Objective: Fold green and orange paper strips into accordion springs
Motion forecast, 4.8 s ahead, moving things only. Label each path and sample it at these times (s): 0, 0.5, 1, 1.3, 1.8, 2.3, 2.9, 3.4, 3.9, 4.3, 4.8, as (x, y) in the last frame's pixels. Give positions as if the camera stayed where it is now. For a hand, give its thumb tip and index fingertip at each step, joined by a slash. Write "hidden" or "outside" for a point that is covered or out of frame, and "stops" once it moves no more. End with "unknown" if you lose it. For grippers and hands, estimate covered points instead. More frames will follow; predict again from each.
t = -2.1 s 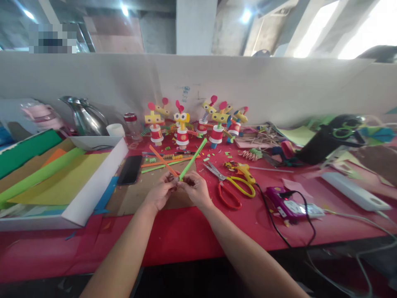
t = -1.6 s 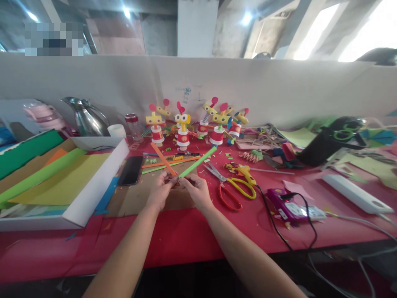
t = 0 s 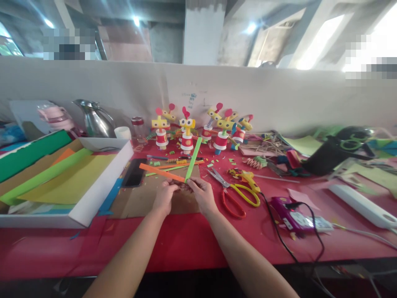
green and orange interfolded paper strips: (186, 180) (186, 180) (182, 180) (184, 183) (178, 183) (181, 181) stops
right hand: (189, 179)/(185, 180) (188, 180)/(184, 180) (185, 183)/(185, 184) (191, 178)/(191, 183) (219, 166)/(216, 165) (182, 184)/(178, 183) (185, 181)/(183, 179) (187, 181)/(187, 183) (185, 183)/(185, 181) (187, 180)/(185, 180) (185, 182)/(184, 185)

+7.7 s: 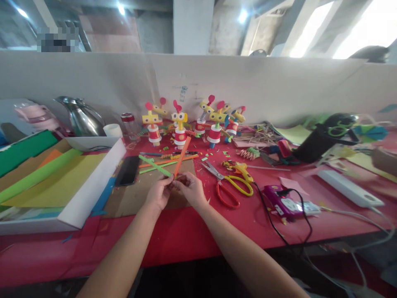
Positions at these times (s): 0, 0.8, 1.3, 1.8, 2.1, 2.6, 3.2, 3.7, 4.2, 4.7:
left hand: (175, 175)/(172, 173) (178, 175)/(177, 175) (178, 175)/(176, 175) (181, 180)/(180, 176) (179, 178)/(177, 176) (179, 178)/(176, 175) (178, 176)/(174, 173) (180, 177)/(178, 173) (180, 177)/(177, 177) (179, 176)/(177, 177)
right hand: (174, 182)/(175, 175) (179, 178)/(179, 177) (178, 178)/(178, 177) (182, 175)/(181, 175) (182, 176)/(182, 176) (181, 178)/(181, 177) (178, 180)/(176, 178) (180, 177)/(179, 180) stops

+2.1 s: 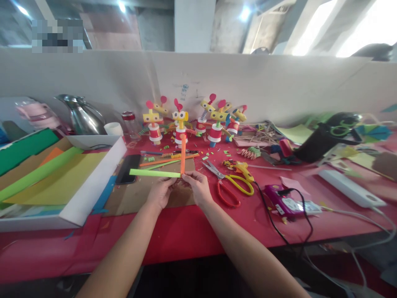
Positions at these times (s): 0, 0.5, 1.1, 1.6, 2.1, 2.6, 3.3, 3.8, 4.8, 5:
green and orange interfolded paper strips: (182, 175) (181, 177) (178, 174) (180, 174) (180, 174) (178, 175) (170, 174) (172, 176) (175, 177) (175, 177)
right hand: (183, 175)/(182, 175) (181, 177)/(182, 176) (179, 178)/(177, 177) (181, 176)/(180, 178) (181, 177)/(181, 178) (181, 175)/(180, 180) (206, 161)/(203, 169) (175, 181)/(174, 172) (177, 182)/(174, 179) (178, 179)/(175, 177)

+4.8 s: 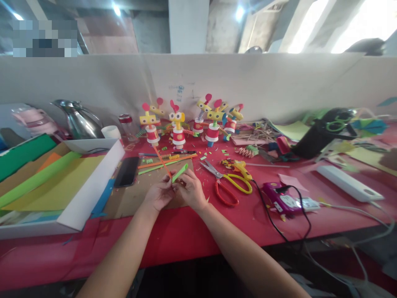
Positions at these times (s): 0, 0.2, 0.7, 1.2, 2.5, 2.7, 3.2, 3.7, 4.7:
right hand: (175, 183)/(172, 181) (175, 180)/(173, 179) (176, 181)/(176, 177) (175, 179)/(177, 178) (180, 175)/(179, 175) (180, 175)/(179, 176) (180, 175)/(180, 176) (180, 176)/(180, 175) (178, 178)/(177, 177)

